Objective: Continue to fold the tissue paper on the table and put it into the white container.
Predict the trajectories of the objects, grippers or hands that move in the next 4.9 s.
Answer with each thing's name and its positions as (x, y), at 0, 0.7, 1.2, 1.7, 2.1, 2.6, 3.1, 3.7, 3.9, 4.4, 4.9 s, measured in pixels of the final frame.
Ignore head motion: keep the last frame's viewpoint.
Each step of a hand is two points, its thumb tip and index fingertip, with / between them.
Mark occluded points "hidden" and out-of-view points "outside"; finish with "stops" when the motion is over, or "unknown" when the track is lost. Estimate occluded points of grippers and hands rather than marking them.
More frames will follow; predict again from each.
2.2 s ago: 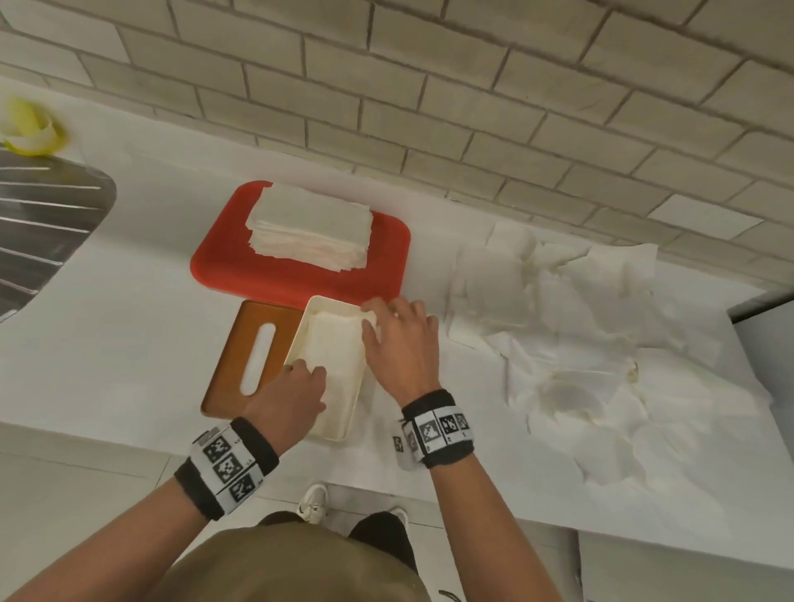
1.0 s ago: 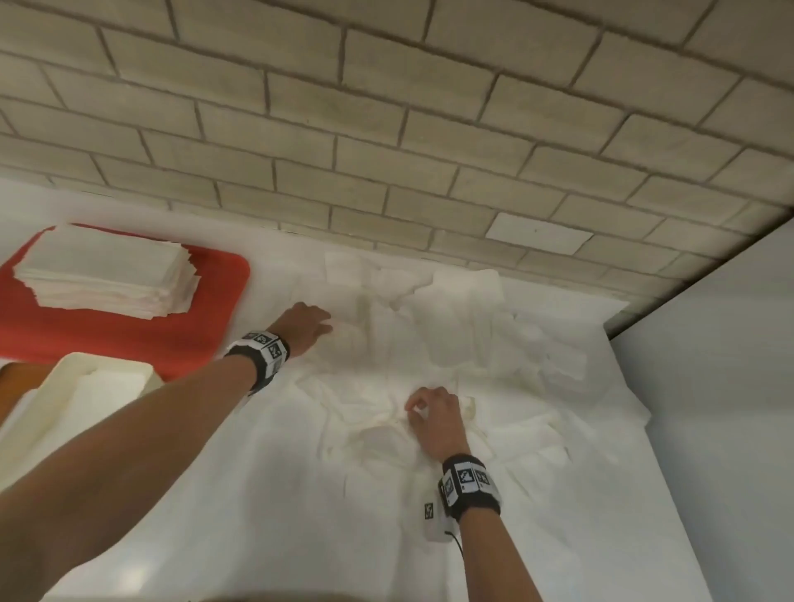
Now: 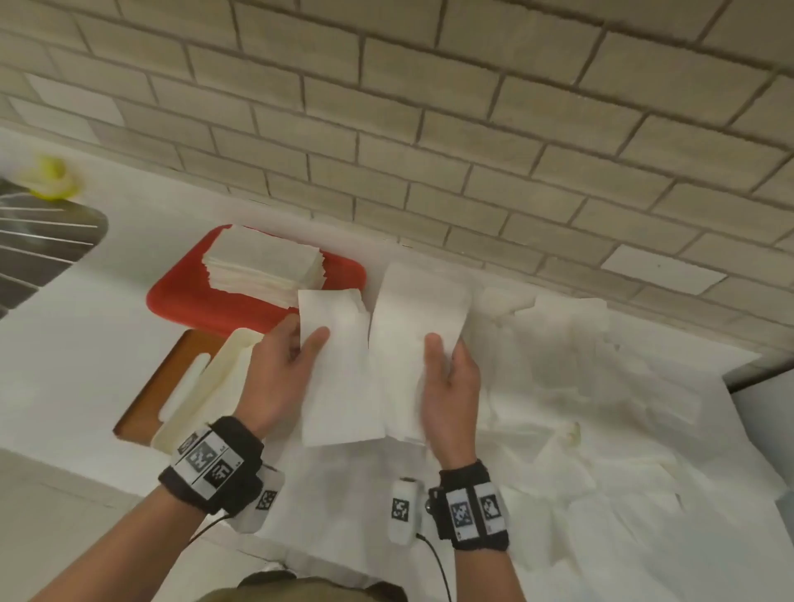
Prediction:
white tissue sheets: (382, 360) (212, 393) (225, 383) (240, 405) (240, 405) (240, 405) hidden hidden hidden hidden hidden
white tissue sheets: hidden hidden hidden hidden (465, 450) (438, 386) (300, 389) (252, 401) (242, 397) stops
white tissue sheets: hidden hidden hidden hidden hidden hidden hidden (380, 376) (389, 373) (384, 384) (419, 432)
left hand: (324, 327)/(321, 328) (190, 354)/(219, 335) (202, 336)/(198, 324) (207, 400)/(211, 364) (345, 434)/(351, 415) (421, 376)/(419, 363) (288, 353)/(292, 338) (232, 411)/(233, 387) (273, 426)/(276, 415) (364, 391)/(367, 395) (386, 425)/(374, 389)
right hand: (437, 338)/(425, 328) (241, 376)/(246, 365) (234, 413)/(230, 397) (295, 407)/(294, 383) (515, 477)/(501, 450) (466, 358)/(456, 356) (306, 408)/(340, 369) (265, 405)/(274, 382) (399, 396)/(391, 364) (397, 375)/(398, 371) (437, 430)/(443, 432)

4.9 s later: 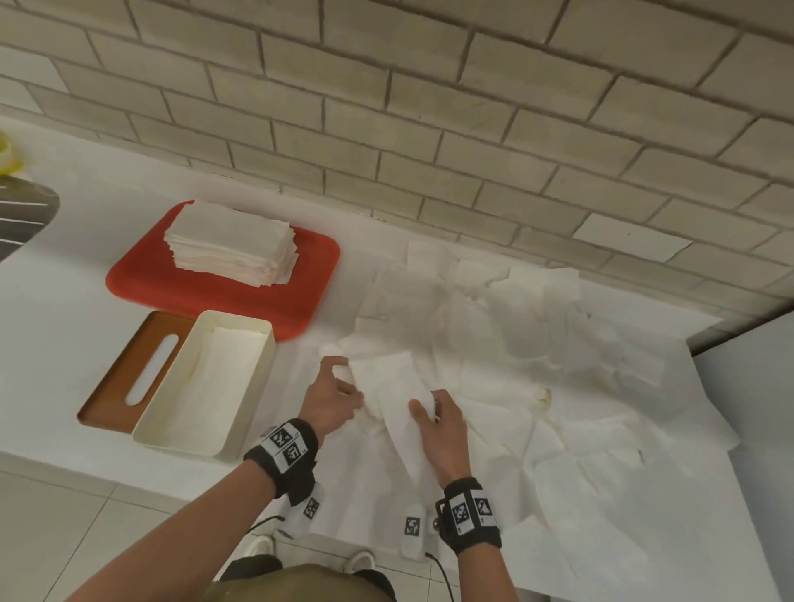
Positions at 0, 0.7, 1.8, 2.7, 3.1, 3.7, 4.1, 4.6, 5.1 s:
white tissue sheets: (395, 403) (426, 361) (262, 371) (137, 400) (65, 387) (134, 371) (148, 357) (148, 357) hidden
white tissue sheet: hidden hidden hidden hidden hidden (329, 367) (338, 349) (266, 310) (196, 373)
left hand: (363, 398)/(350, 364) (394, 334)/(403, 336) (273, 330)/(298, 325) (218, 342)/(258, 339) (215, 346)/(230, 326) (199, 368)/(200, 323) (203, 375)/(209, 340) (237, 314)/(263, 316) (212, 357)/(220, 292)
right hand: (413, 401)/(418, 403) (473, 347)/(470, 360) (306, 403)/(315, 381) (263, 373)/(286, 341) (221, 374)/(270, 341) (192, 417)/(213, 394) (329, 363)/(319, 328) (271, 311)/(290, 278) (203, 397)/(206, 382)

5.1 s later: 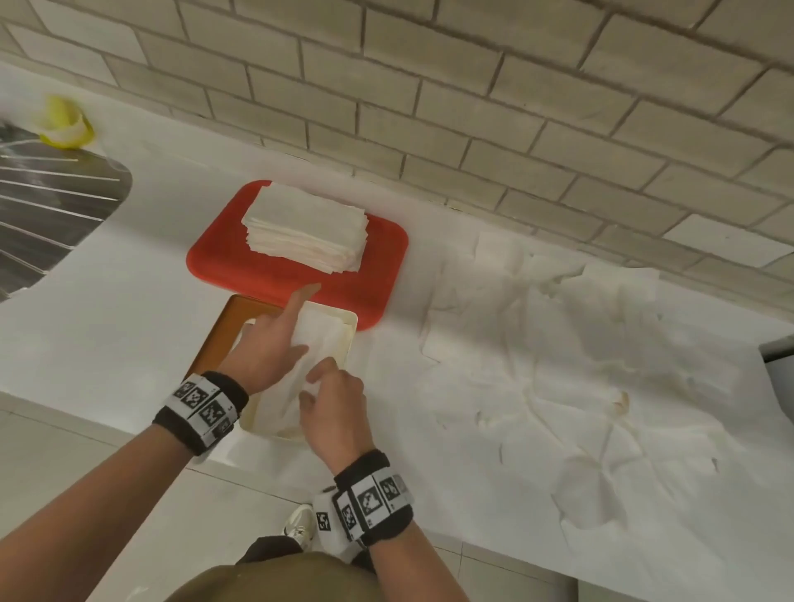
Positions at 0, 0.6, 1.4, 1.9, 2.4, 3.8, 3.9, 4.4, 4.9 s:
white tissue sheet: (301, 366) (320, 378) hidden hidden hidden hidden hidden hidden hidden
white tissue sheet: (457, 391) (452, 390) (347, 353) (318, 369) (311, 374) hidden hidden hidden hidden
white tissue sheets: hidden hidden hidden (472, 406) (472, 406) (386, 345) (338, 349) (318, 362) (303, 372)
left hand: (306, 349)/(317, 285) (357, 370)/(359, 351) (331, 359)/(315, 324) (314, 390)/(300, 361) (513, 427)/(501, 382) (396, 295)/(388, 282) (350, 303)/(343, 283) (318, 427)/(341, 357) (504, 448)/(496, 407)
right hand: (306, 390)/(307, 375) (454, 396)/(435, 369) (366, 344)/(368, 315) (390, 353)/(390, 339) (563, 439)/(567, 412) (407, 385)/(404, 376) (364, 386)/(360, 374) (341, 399)/(350, 375) (643, 500)/(681, 498)

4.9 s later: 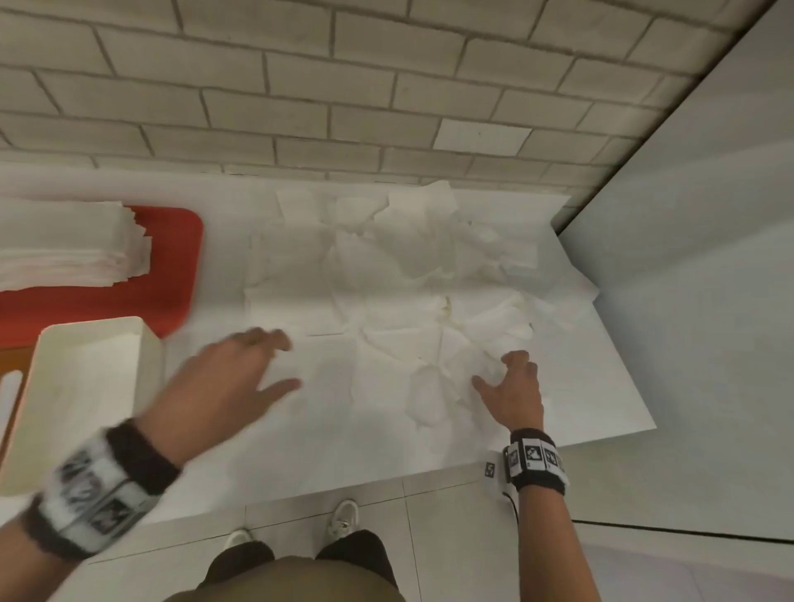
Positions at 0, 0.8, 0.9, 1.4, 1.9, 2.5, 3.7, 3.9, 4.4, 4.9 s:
bunch of white tissues: (453, 385) (440, 328) (423, 336) (348, 344) (344, 314) (231, 322) (5, 362) outside (6, 386) outside
left hand: (302, 387)/(288, 352) (402, 316)/(377, 318) (377, 315)/(360, 318) (346, 315)/(336, 316) (303, 287)/(320, 293) (192, 270)/(181, 313) outside outside outside outside
right hand: (474, 378)/(501, 364) (489, 316)/(502, 298) (472, 325)/(488, 303) (351, 350)/(354, 322) (374, 304)/(379, 311) (299, 288)/(310, 290) (32, 363)/(47, 347) (13, 371)/(29, 356) (43, 388)/(85, 376) (63, 400)/(88, 346)

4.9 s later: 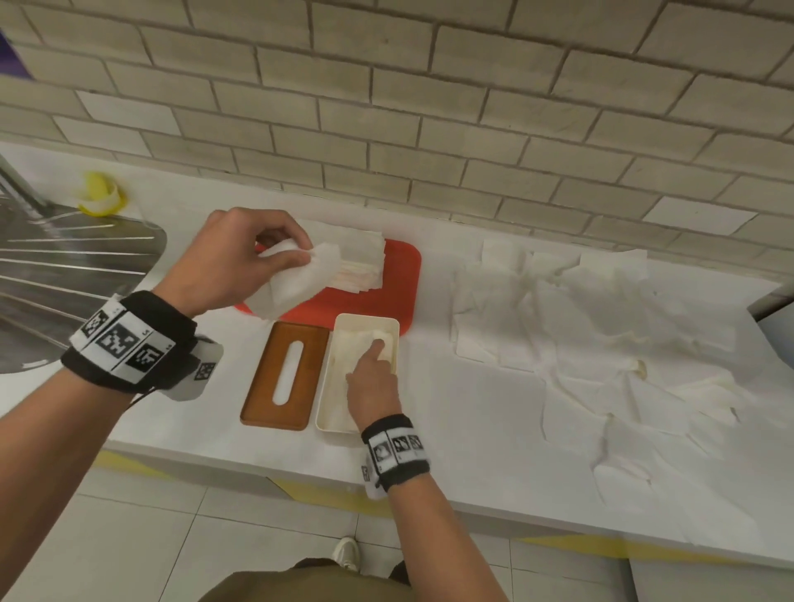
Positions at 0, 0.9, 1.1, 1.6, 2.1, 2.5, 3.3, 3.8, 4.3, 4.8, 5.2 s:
bunch of white tissues: (295, 282) (337, 323) (339, 308) (360, 367) (358, 375) (358, 375) (358, 375) (358, 375) (358, 375) (358, 375) hidden
white tissue sheets: hidden hidden hidden hidden hidden (646, 407) (781, 425) (750, 386) (604, 370) (458, 355) (363, 364)
left hand: (307, 259)/(308, 249) (363, 283)/(342, 286) (357, 280)/(343, 277) (361, 328)/(372, 317) (389, 377)/(395, 327) (594, 420)/(584, 401) (639, 398)/(636, 399) (617, 396)/(617, 377) (624, 338)/(599, 358) (467, 300)/(431, 313) (360, 326)/(366, 315)
right hand: (358, 369)/(377, 333) (364, 282)/(385, 273) (363, 326)/(388, 315) (362, 392)/(364, 381) (548, 390)/(555, 375) (682, 415)/(668, 397) outside (780, 383)/(788, 389) (619, 366)/(633, 367) (472, 361)/(496, 321) (363, 396)/(362, 388)

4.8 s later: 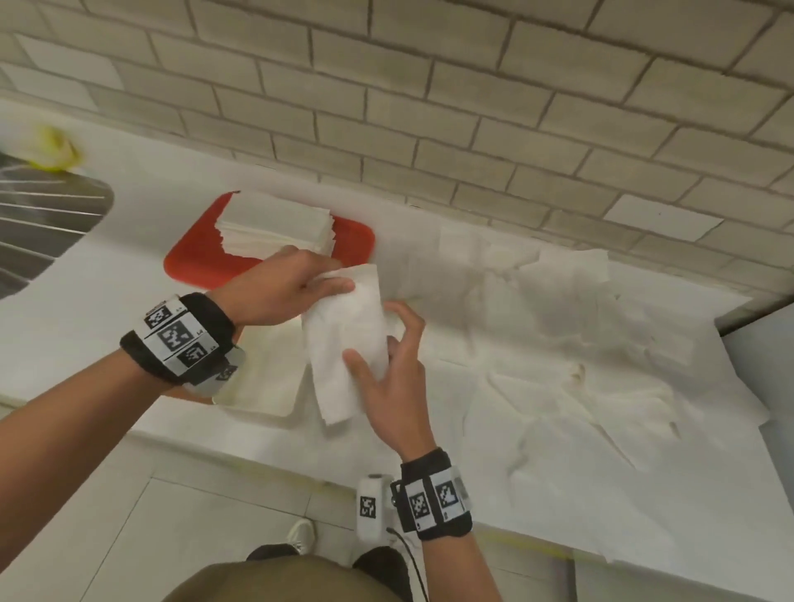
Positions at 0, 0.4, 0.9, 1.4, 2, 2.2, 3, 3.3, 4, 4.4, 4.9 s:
white tissue sheets: (345, 341) (276, 343) (270, 359) (270, 359) (270, 359) (270, 359) (270, 359) (270, 359) (270, 359) (270, 359) hidden
white tissue sheets: hidden hidden (622, 414) (623, 379) (637, 394) (651, 383) (540, 443) (552, 441) (492, 367) (345, 340) (274, 353)
left hand: (353, 284)/(327, 295) (273, 304)/(281, 293) (308, 349)/(311, 316) (503, 399)/(494, 387) (587, 369)/(582, 372) (599, 417)/(587, 390) (486, 424)/(491, 423) (485, 407)/(489, 394) (470, 359)/(465, 345) (342, 315)/(331, 288) (277, 362)/(292, 323)
right hand: (351, 349)/(380, 308) (266, 376)/(271, 368) (415, 372)/(417, 368) (647, 398)/(623, 358) (591, 376)/(588, 368) (617, 368)/(614, 353) (512, 433)/(511, 423) (519, 432)/(532, 423) (483, 364)/(483, 349) (364, 355)/(389, 324) (274, 384)/(278, 367)

